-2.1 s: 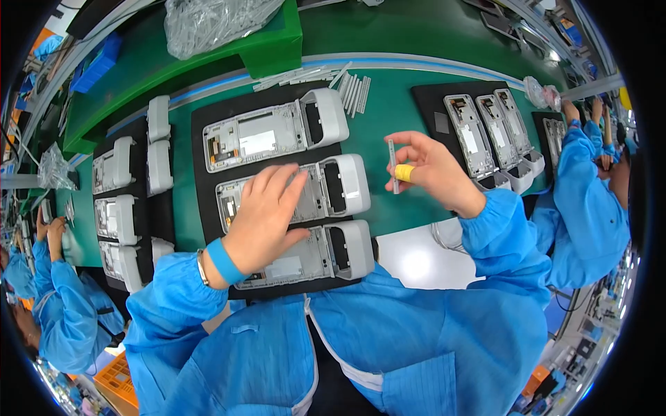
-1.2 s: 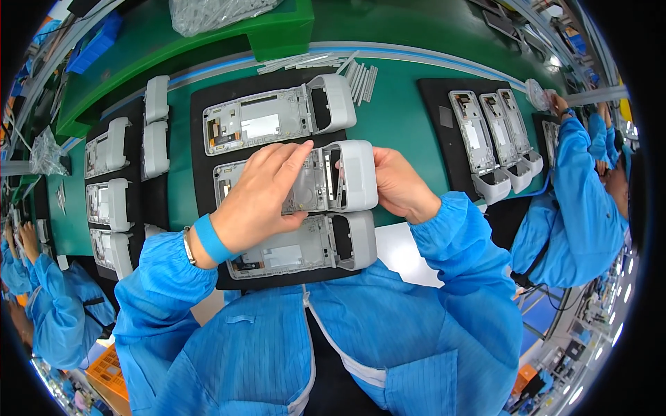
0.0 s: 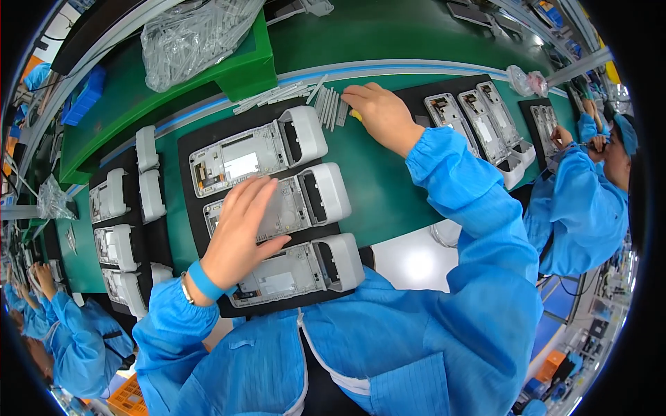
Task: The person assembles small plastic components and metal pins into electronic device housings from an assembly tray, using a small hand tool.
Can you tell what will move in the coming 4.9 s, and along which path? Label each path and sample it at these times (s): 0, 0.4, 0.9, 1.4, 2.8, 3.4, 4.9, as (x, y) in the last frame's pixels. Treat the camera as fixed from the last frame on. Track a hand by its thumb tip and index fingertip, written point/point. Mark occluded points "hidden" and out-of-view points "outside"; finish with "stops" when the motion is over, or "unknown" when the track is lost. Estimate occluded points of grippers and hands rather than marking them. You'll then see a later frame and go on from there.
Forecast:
black foam tray: (265, 203) (265, 203) (265, 203) (265, 203) (265, 203) (265, 203) (269, 223)
thin gray plastic strip: (344, 112) (354, 119) (360, 132) (366, 129) hidden hidden hidden
left hand: (276, 238)/(278, 182) (254, 240)/(247, 189) (256, 275)/(254, 235) (292, 301)/(295, 249) unknown
right hand: (359, 110)/(349, 99) (367, 124)/(361, 115) (374, 130)/(370, 126) (380, 136)/(376, 128) (320, 262)/(322, 248) (366, 250)/(361, 230) (363, 282)/(348, 229)

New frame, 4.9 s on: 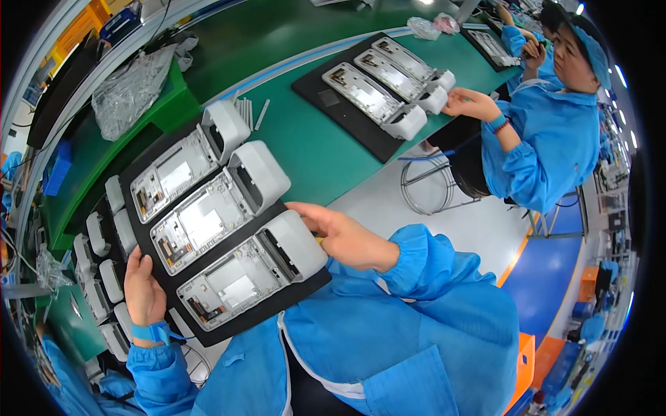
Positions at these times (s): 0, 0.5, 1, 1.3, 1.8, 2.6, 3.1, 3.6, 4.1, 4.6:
black foam tray: (213, 220) (280, 187) (280, 172) (290, 164) (348, 152) (405, 92) (393, 82) stops
gray device housing: (190, 162) (281, 114) (297, 105) (309, 102) (374, 107) (391, 98) hidden hidden hidden hidden
gray device housing: (220, 208) (294, 171) (298, 158) (306, 153) (364, 147) (419, 88) hidden hidden hidden hidden
gray device housing: (251, 272) (302, 249) (289, 233) (292, 223) (345, 198) (435, 77) hidden hidden hidden hidden
gray device housing: (83, 256) (83, 256) (83, 256) (83, 256) (83, 256) (83, 256) (83, 256) (89, 261) (81, 267) (69, 238)
gray device housing: (95, 300) (95, 300) (95, 300) (95, 300) (95, 300) (95, 300) (95, 300) (109, 290) (102, 297) (98, 288)
gray device housing: (114, 341) (114, 341) (114, 341) (114, 341) (114, 341) (114, 341) (114, 341) (128, 327) (115, 334) (123, 351)
left hand: (146, 256)/(147, 240) (185, 185)/(191, 170) (194, 147)/(207, 136) (209, 136)/(221, 127) (280, 114)/(292, 109) (296, 256)/(305, 220) (129, 375)/(131, 370) (122, 350)/(128, 346) (111, 356)/(111, 353) (116, 387)/(108, 366)
right hand: (316, 252)/(283, 207) (377, 253)/(360, 197) (358, 254)/(354, 201) (362, 252)/(359, 193) (392, 224)/(396, 192) (429, 142)/(430, 136) (236, 145)/(224, 131) (82, 228)/(90, 215) (68, 224)/(67, 224) (53, 181)/(50, 184)

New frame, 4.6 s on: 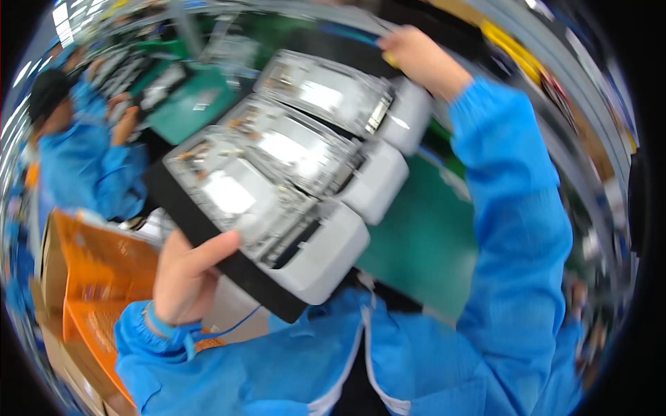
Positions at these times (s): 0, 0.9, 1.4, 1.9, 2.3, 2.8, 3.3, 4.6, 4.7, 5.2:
black foam tray: (291, 166) (383, 243) (382, 246) (404, 244) stops
gray device housing: (343, 99) (412, 209) (419, 212) (439, 213) (439, 213) (439, 213) (429, 213) (431, 213) (431, 213) (427, 208)
gray device housing: (312, 154) (391, 247) (390, 252) (413, 253) stops
gray device housing: (265, 213) (369, 289) (362, 292) (390, 291) stops
thin gray plastic strip: hidden hidden hidden (482, 201) (475, 227) (470, 264) (480, 246) hidden hidden hidden
left hand: (234, 234)/(233, 198) (365, 311)/(368, 303) (341, 313)/(344, 317) (361, 288)/(370, 275) (463, 224)/(462, 215) (460, 252)/(472, 245) (412, 229)/(437, 199) (421, 230)/(455, 187) (422, 230)/(455, 188) (417, 224)/(449, 191)
right hand: (389, 61)/(377, 53) (446, 186)/(440, 176) (490, 205)/(484, 198) (495, 211)/(492, 203) (484, 241)/(487, 228) (473, 263)/(463, 258) (482, 245)/(481, 244) (451, 223)/(452, 219) (451, 223)/(451, 219) (489, 243)/(487, 235)

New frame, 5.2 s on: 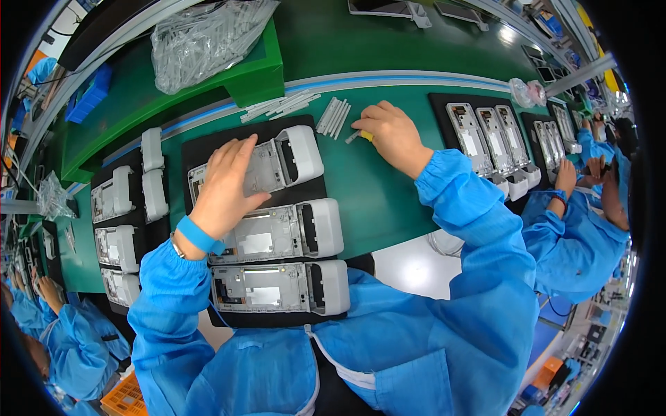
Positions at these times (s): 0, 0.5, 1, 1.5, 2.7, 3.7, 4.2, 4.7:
thin gray plastic strip: (357, 133) (369, 187) (343, 220) hidden hidden hidden hidden hidden
thin gray plastic strip: hidden hidden hidden hidden hidden (340, 129) (337, 180) (302, 220)
left hand: (259, 194)/(256, 135) (278, 263)/(283, 207) (284, 254)/(288, 197) (283, 247)/(279, 181) (286, 252)/(282, 188) (261, 244)/(261, 205) (261, 235)/(256, 203) (275, 241)/(276, 227)
right hand: (370, 130)/(360, 124) (370, 188)/(365, 183) (335, 218)/(326, 215) (320, 209)/(308, 197) (318, 207)/(319, 195) (358, 131)/(355, 126) (341, 175)/(331, 171) (304, 228)/(292, 215)

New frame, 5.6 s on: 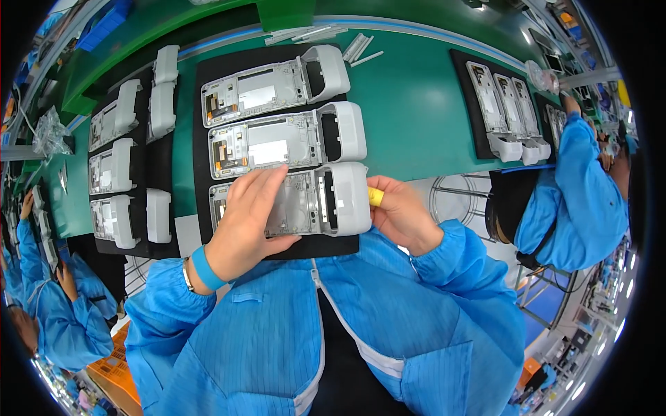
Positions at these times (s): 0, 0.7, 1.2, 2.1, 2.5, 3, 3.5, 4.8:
black foam tray: (276, 148) (276, 148) (276, 148) (276, 148) (276, 148) (276, 148) (268, 153) (309, 139)
gray device housing: (275, 86) (275, 86) (275, 86) (275, 86) (275, 86) (275, 86) (272, 88) (348, 70)
gray device housing: (287, 140) (287, 140) (287, 140) (287, 140) (287, 140) (287, 140) (278, 143) (332, 136)
gray device housing: (290, 203) (289, 207) (289, 206) (293, 205) (289, 204) (288, 207) (275, 210) (296, 211)
right hand: (361, 187)/(354, 186) (327, 206)/(331, 198) (331, 201)/(334, 184) (365, 212)/(337, 202) (353, 216)/(342, 211) (368, 219)/(358, 205) (352, 224)/(338, 206) (349, 21)/(348, 15)

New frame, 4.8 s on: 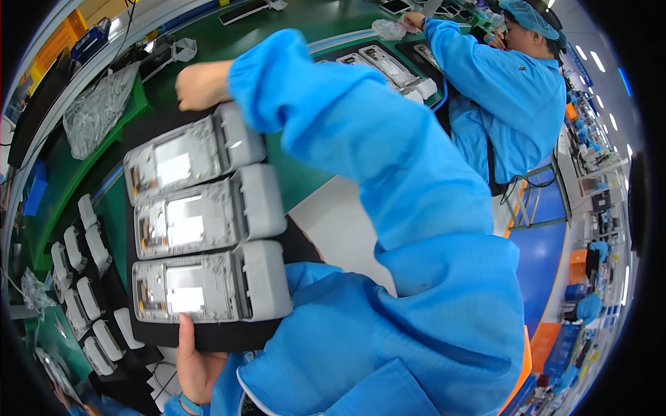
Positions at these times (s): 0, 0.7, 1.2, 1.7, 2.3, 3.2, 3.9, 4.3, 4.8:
black foam tray: (198, 224) (335, 71) (348, 84) (334, 66) stops
gray device housing: (194, 154) (371, 40) (378, 54) (370, 48) stops
gray device housing: (208, 213) (351, 63) (366, 76) (350, 59) stops
gray device housing: (210, 285) (322, 77) (336, 89) (319, 69) stops
black foam tray: (75, 312) (75, 312) (75, 312) (75, 312) (90, 316) (68, 338) (153, 297) (195, 262) (189, 265)
gray device housing: (60, 268) (60, 268) (60, 268) (60, 268) (63, 274) (43, 290) (106, 204) (165, 206) (157, 211)
gray device housing: (75, 313) (75, 313) (75, 313) (75, 313) (87, 306) (72, 326) (153, 254) (200, 247) (199, 254)
gray device housing: (98, 356) (98, 356) (98, 356) (98, 356) (109, 348) (94, 372) (197, 329) (232, 296) (236, 300)
left hand: (178, 315)/(196, 296) (299, 57)/(300, 68) (316, 74)/(314, 85) (264, 115)/(255, 91) (112, 372)/(111, 368) (97, 396)/(94, 393) (196, 393)/(188, 367) (229, 345)/(235, 332) (225, 343)/(234, 331)
right hand: (187, 109)/(186, 103) (394, 32)/(394, 31) (401, 55)/(401, 53) outside/(277, 2) (60, 239)/(66, 227) (43, 249)/(47, 250) (107, 136)/(115, 139) (165, 158)/(160, 163) (159, 150)/(144, 150)

